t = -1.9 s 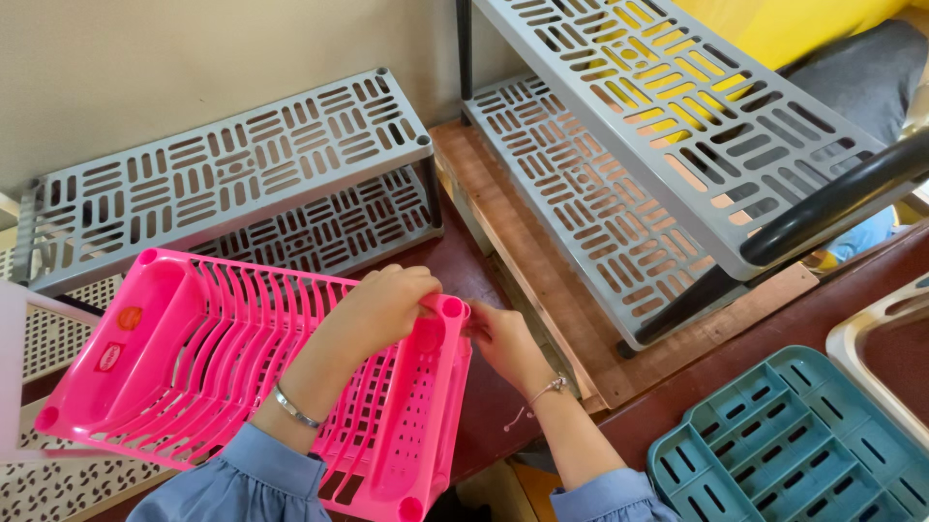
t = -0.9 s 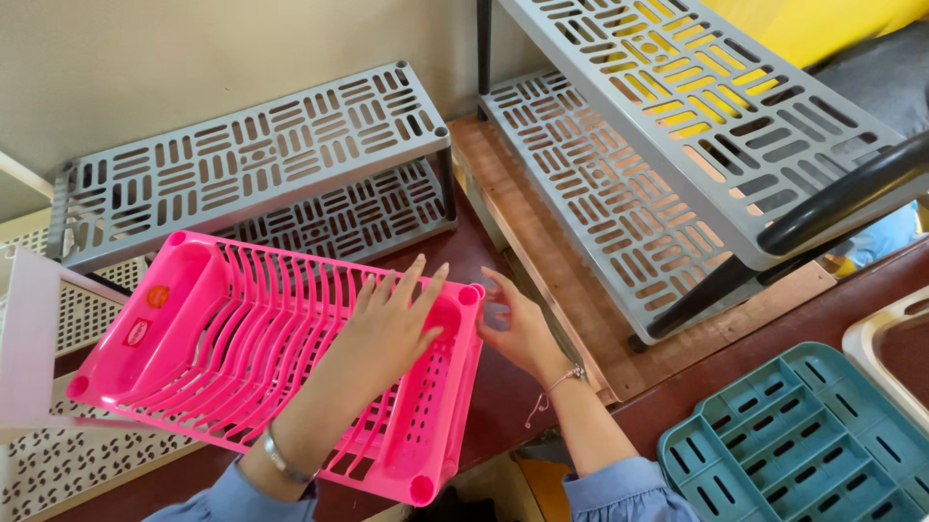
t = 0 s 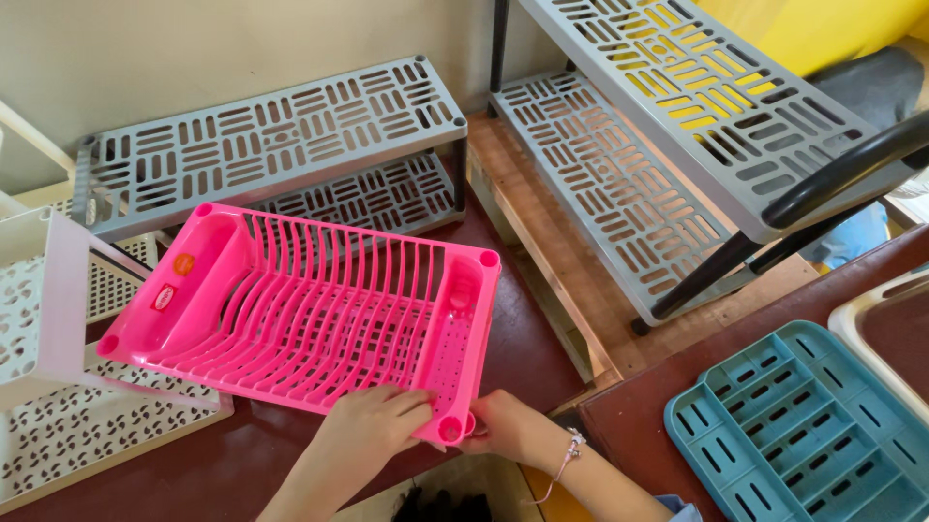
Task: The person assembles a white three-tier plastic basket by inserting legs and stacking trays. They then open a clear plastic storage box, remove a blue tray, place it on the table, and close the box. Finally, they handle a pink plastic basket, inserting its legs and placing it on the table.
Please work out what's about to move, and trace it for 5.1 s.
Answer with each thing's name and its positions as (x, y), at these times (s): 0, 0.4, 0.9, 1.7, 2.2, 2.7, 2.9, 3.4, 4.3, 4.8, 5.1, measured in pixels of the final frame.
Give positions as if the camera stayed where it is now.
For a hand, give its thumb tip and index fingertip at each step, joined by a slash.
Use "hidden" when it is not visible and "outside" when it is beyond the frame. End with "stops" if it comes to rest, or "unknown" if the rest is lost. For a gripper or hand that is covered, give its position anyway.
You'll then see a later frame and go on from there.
pink slotted dish rack tray: (306, 319) (301, 325) (304, 334) (347, 310) (373, 301) (380, 309) (384, 310) (387, 306) (386, 300) (387, 309) (401, 305)
pink lattice basket base: (360, 342) (360, 342) (360, 342) (329, 340) (352, 334) (366, 338) (371, 339) (377, 338) (387, 338) (392, 358) (410, 359)
left hand: (421, 442)/(426, 407) (421, 455)/(422, 427) (215, 395)/(167, 389) (254, 425)/(197, 392) (261, 371)/(267, 374) (261, 366)/(265, 371) (265, 365)/(266, 367) (265, 367)/(267, 371) (261, 382)/(269, 367) (276, 281)/(260, 249) (304, 275)/(306, 256)
right hand: (462, 444)/(463, 428) (477, 452)/(456, 399) (432, 386)/(442, 347) (339, 393)/(310, 370) (333, 370)/(306, 342) (346, 380)/(315, 350) (346, 382)/(318, 355) (353, 384)/(321, 354) (361, 378)/(327, 348) (385, 390)/(349, 357) (395, 385)/(364, 355)

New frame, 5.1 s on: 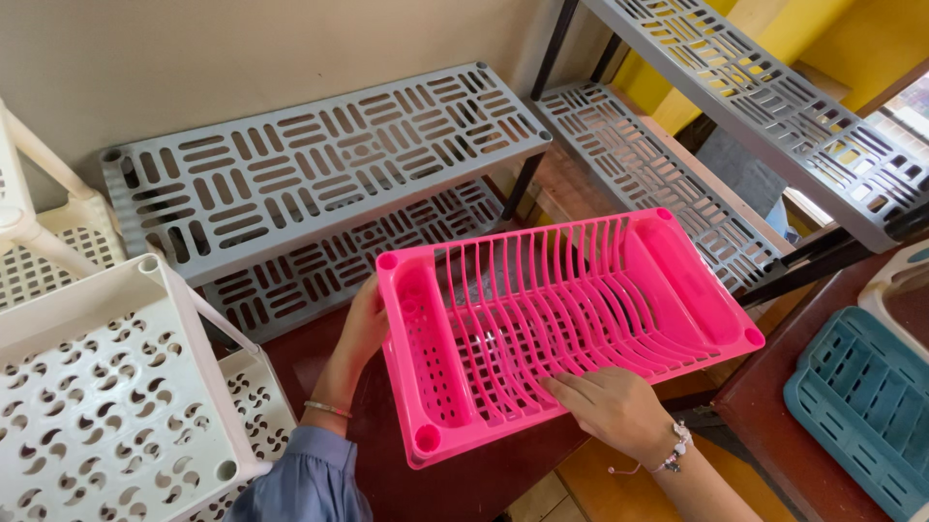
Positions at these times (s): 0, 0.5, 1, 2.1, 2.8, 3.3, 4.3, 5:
pink slotted dish rack tray: (552, 322) (592, 284) (590, 299) (707, 450) outside (891, 441) (890, 394) (925, 387)
pink lattice basket base: (530, 374) (491, 381) (490, 369) (478, 333) stops
left hand: (410, 296)/(410, 274) (403, 286)/(400, 299) (392, 284)/(354, 257) outside/(551, 436) outside/(772, 461) (863, 390)/(855, 349) (856, 410)/(852, 345) outside/(692, 460)
right hand: (574, 405)/(546, 378) (627, 371)/(605, 349) (612, 395)/(589, 361) outside outside outside outside outside

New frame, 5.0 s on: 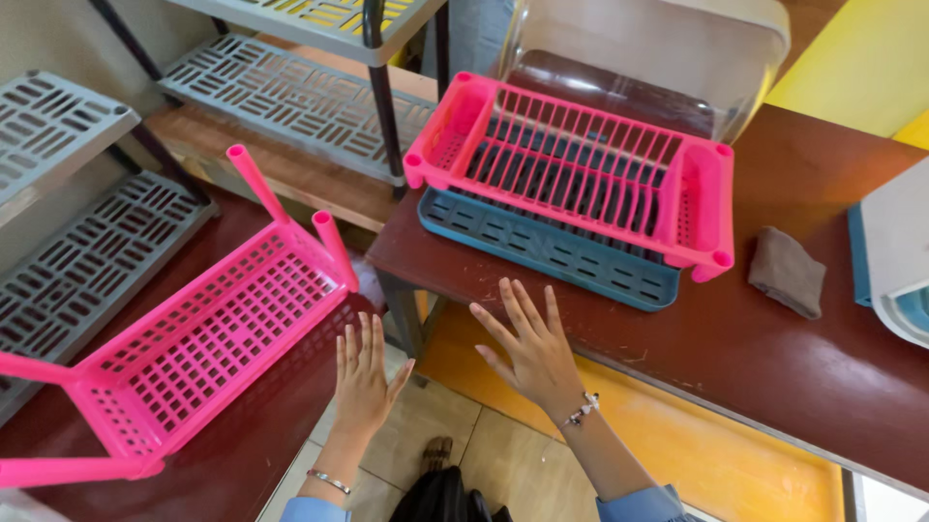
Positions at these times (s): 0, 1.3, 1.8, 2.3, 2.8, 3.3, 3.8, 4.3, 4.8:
pink lattice basket base: (218, 341) (265, 336) (273, 341) (268, 338) (272, 336) (251, 356) stops
pink plastic tube leg: (337, 251) (360, 252) (377, 261) (373, 260) (378, 262) (344, 266) (350, 267) (341, 263) (248, 253)
left hand: (411, 363)/(372, 318) (293, 355)/(248, 332) (306, 368)/(257, 341) (302, 365)/(259, 342) (303, 367)/(259, 338) (279, 383)/(237, 352) stops
right hand: (479, 347)/(473, 303) (350, 238)/(360, 238) (375, 240)/(373, 258) (374, 241)/(372, 265) (375, 242)/(373, 262) (329, 270)/(343, 281) (343, 243)/(356, 260) (344, 234)/(351, 253) (259, 238)/(264, 236)

